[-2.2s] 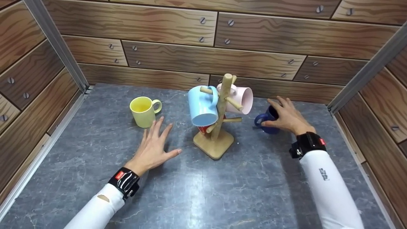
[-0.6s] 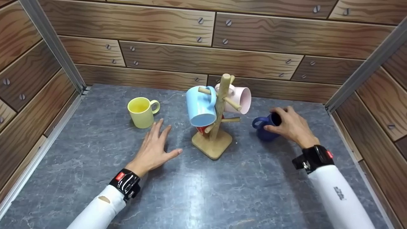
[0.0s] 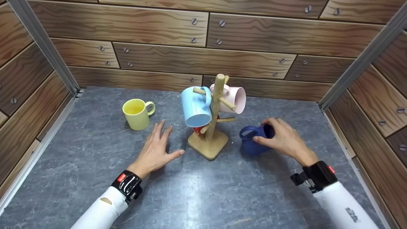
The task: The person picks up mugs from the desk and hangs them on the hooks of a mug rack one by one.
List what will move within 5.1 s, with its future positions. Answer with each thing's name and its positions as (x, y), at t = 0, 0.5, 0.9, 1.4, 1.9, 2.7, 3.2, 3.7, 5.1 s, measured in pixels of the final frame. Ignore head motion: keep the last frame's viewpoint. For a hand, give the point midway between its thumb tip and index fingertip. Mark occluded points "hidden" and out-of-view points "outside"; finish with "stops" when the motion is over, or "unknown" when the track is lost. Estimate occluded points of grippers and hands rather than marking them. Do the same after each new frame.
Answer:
dark blue mug: (256, 141) (242, 151) (230, 154) (215, 153) (209, 149) (206, 144) stops
left hand: (184, 141) (196, 150) (208, 155) (215, 158) (207, 151) (204, 148) (203, 145) (200, 142) (161, 110)
right hand: (263, 134) (251, 144) (240, 146) (228, 145) (223, 142) (220, 139) (220, 138) (220, 138) (245, 135)

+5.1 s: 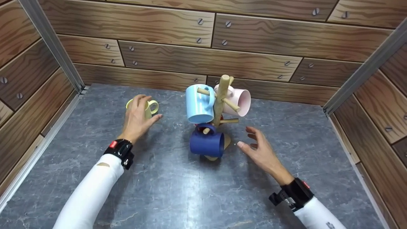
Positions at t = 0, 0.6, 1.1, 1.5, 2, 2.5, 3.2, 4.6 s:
yellow mug: (142, 111) (142, 111) (144, 112) (146, 114) (157, 122) (161, 123) (181, 135) (213, 139)
left hand: (164, 110) (155, 108) (152, 109) (152, 109) (160, 115) (163, 117) (181, 128) (209, 134)
right hand: (248, 137) (249, 140) (248, 141) (250, 139) (251, 136) (252, 134) (230, 146) (227, 147)

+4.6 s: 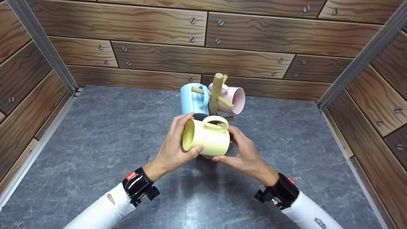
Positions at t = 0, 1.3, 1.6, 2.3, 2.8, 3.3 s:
yellow mug: (207, 137) (220, 127) (219, 126) (219, 124) stops
left hand: (204, 133) (216, 122) (217, 122) (221, 123) (220, 123) (216, 126)
right hand: (223, 144) (236, 134) (235, 133) (236, 130) stops

